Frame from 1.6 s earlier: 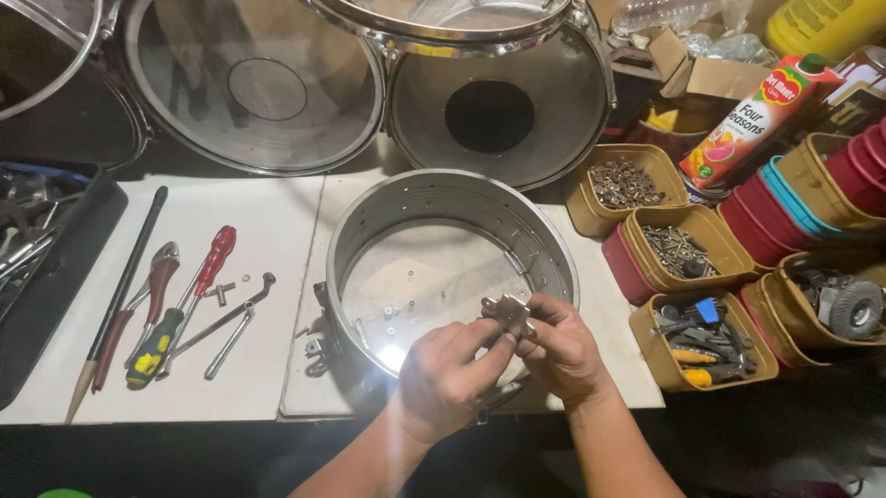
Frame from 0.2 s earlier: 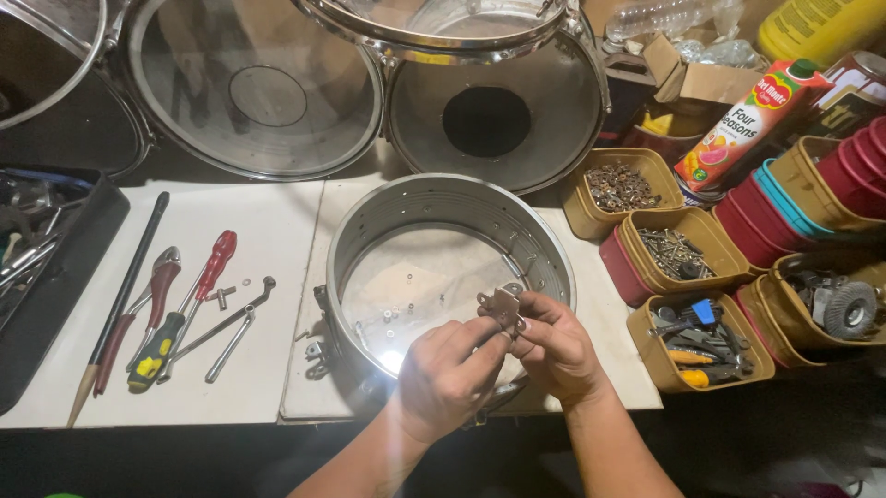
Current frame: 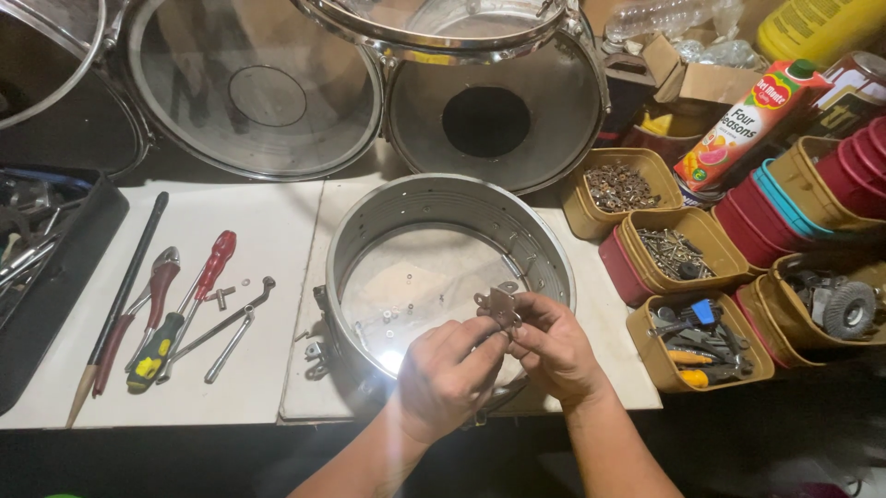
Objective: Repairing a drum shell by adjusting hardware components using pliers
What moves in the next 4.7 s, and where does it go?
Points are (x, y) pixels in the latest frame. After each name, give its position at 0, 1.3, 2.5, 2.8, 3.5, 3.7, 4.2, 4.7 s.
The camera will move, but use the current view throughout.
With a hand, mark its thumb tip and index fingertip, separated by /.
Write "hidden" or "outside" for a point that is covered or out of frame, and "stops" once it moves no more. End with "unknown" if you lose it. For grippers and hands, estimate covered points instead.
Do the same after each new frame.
small chrome drum bracket: (500, 306) (497, 295) (492, 283) (490, 287) (488, 305) (488, 306) (490, 317) (483, 325)
red-handled pliers: (147, 302) (147, 302) (147, 302) (147, 302) (139, 288) (119, 272) (230, 293) (447, 402)
left hand: (497, 343)/(502, 338) (431, 308)/(451, 349) (154, 273)/(160, 277) (159, 315)/(145, 324) (153, 298)/(141, 318) (133, 274)/(124, 319) (210, 349)/(230, 313) (408, 487)/(451, 454)
right hand: (515, 331)/(507, 304) (507, 319)/(493, 293) (495, 303)/(493, 292) (497, 308)/(492, 294) (502, 320)/(486, 297) (501, 324)/(487, 300) (504, 341)/(489, 311) (496, 348)/(477, 315)

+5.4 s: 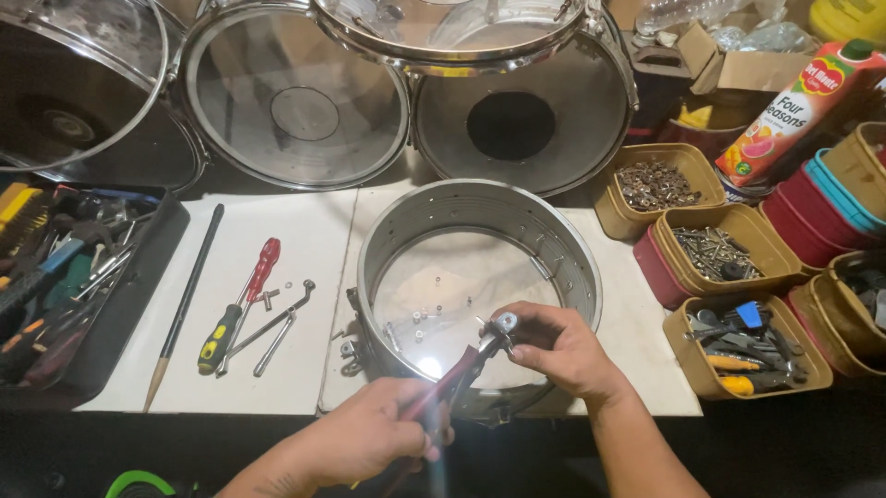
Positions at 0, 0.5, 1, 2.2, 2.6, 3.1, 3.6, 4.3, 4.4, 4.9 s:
small chrome drum bracket: (498, 332) (497, 333) (502, 327) (520, 313) (521, 315) (516, 320) (515, 323) (508, 325) stops
red-handled pliers: (453, 382) (440, 385) (433, 387) (459, 392) (467, 389) (471, 385) (467, 386) (441, 385) (438, 383) (431, 368)
left hand: (429, 451)/(440, 440) (426, 432)/(416, 427) (417, 429)/(404, 419) (439, 463)/(468, 447) (443, 457)/(476, 437) (447, 449)/(475, 436) (444, 445)/(461, 438) (431, 424)/(431, 424) (430, 409)/(423, 428) (407, 404)/(401, 401)
right hand: (510, 355)/(494, 321) (507, 355)/(494, 323) (514, 351)/(504, 315) (540, 332)/(526, 302) (541, 337)/(522, 305) (540, 339)/(522, 310) (532, 342)/(518, 318) (522, 344)/(508, 316) (522, 345)/(510, 323) (515, 343)/(509, 320)

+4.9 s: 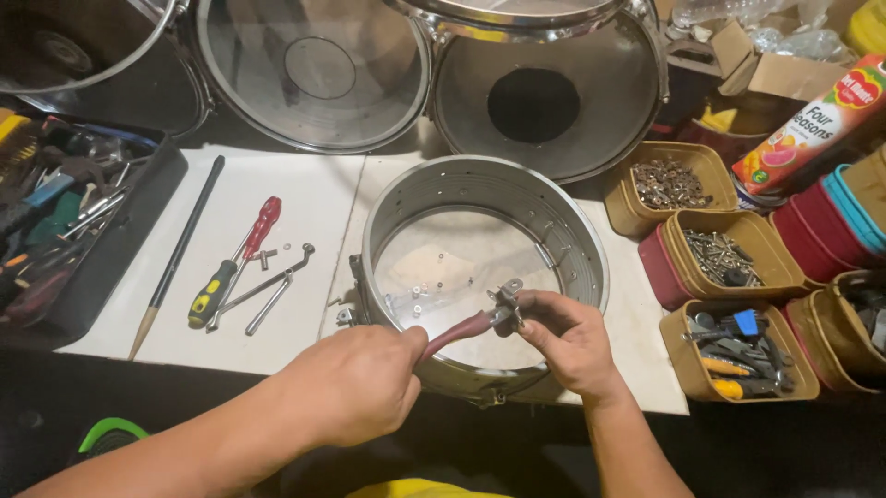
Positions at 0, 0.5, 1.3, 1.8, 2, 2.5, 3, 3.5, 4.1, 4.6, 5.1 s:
small chrome drum bracket: (507, 304) (526, 299) (524, 298) (560, 298) (570, 299) (486, 343) (515, 300) (512, 293) (503, 299) (498, 304) (495, 306)
red-handled pliers: (446, 339) (470, 385) (408, 392) (501, 419) (502, 424) (483, 449) (425, 406) (442, 383) (483, 379) (486, 370) (480, 370)
left hand: (404, 376)/(397, 373) (437, 437)/(455, 446) (386, 463)/(397, 419) (472, 479)/(463, 417) (445, 441)/(462, 451) (477, 433)/(463, 484) (447, 456)/(433, 448) (427, 444)/(420, 429) (462, 470)/(478, 450) (457, 452)/(479, 434) (446, 448)/(471, 429)
right hand: (519, 326)/(514, 302) (538, 308)/(529, 296) (536, 303)/(524, 293) (560, 315)/(557, 300) (573, 317)/(567, 297) (497, 356)/(483, 337) (529, 304)/(525, 288) (518, 306)/(520, 291) (514, 317)/(514, 304) (513, 323)/(512, 308) (510, 325)/(509, 311)

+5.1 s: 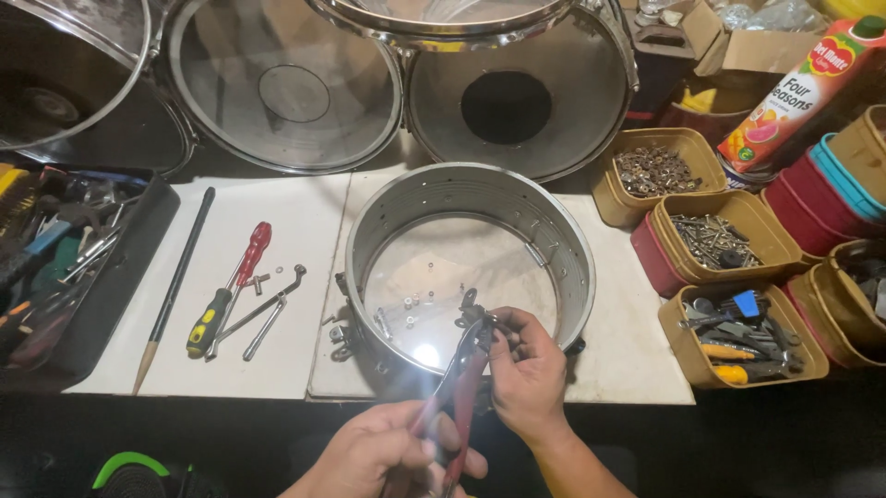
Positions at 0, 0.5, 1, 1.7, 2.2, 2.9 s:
small chrome drum bracket: (475, 314) (471, 317) (470, 318) (466, 322) (462, 324) (532, 298)
red-handled pliers: (458, 380) (450, 388) (446, 390) (443, 393) (420, 390) (423, 392)
left hand: (427, 462)/(452, 442) (414, 466)/(441, 447) (420, 457)/(432, 449) (439, 429)/(433, 457) (422, 431)/(395, 434) (407, 496)/(437, 487)
right hand: (491, 331)/(490, 317) (487, 339)/(485, 321) (486, 338)/(484, 320) (488, 342)/(479, 324) (492, 345)/(477, 322) (537, 317)/(521, 304)

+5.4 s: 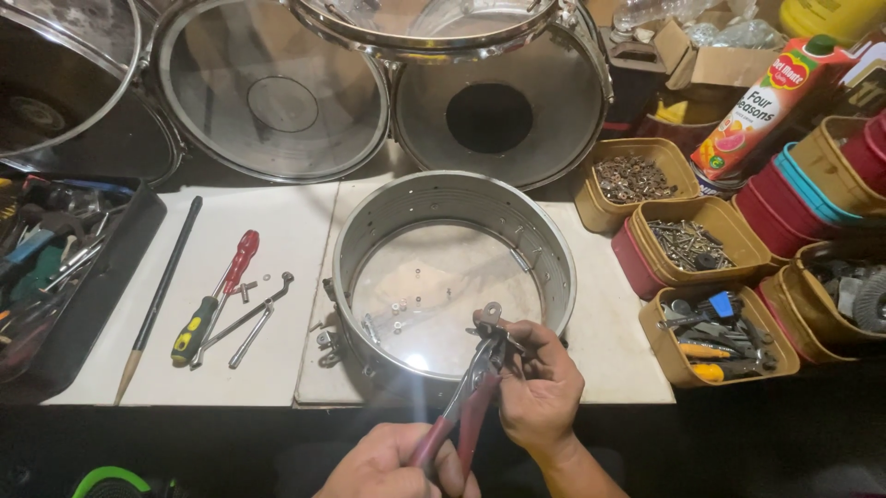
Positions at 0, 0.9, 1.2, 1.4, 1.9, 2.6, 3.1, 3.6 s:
small chrome drum bracket: (491, 328) (491, 326) (518, 304) (515, 306) (513, 312) (521, 318) (517, 319) (508, 311)
red-handled pliers: (468, 396) (466, 396) (436, 391) (417, 389) (406, 386) (403, 381) (363, 353) (210, 358)
left hand: (440, 496)/outside (466, 473)/(461, 491) unknown
right hand: (497, 360)/(504, 332) (503, 347)/(508, 330) (517, 322)/(515, 303) (515, 328)/(510, 311) (512, 334)/(507, 318) (521, 345)/(512, 326) (513, 340)/(506, 333) (511, 330)/(505, 313)

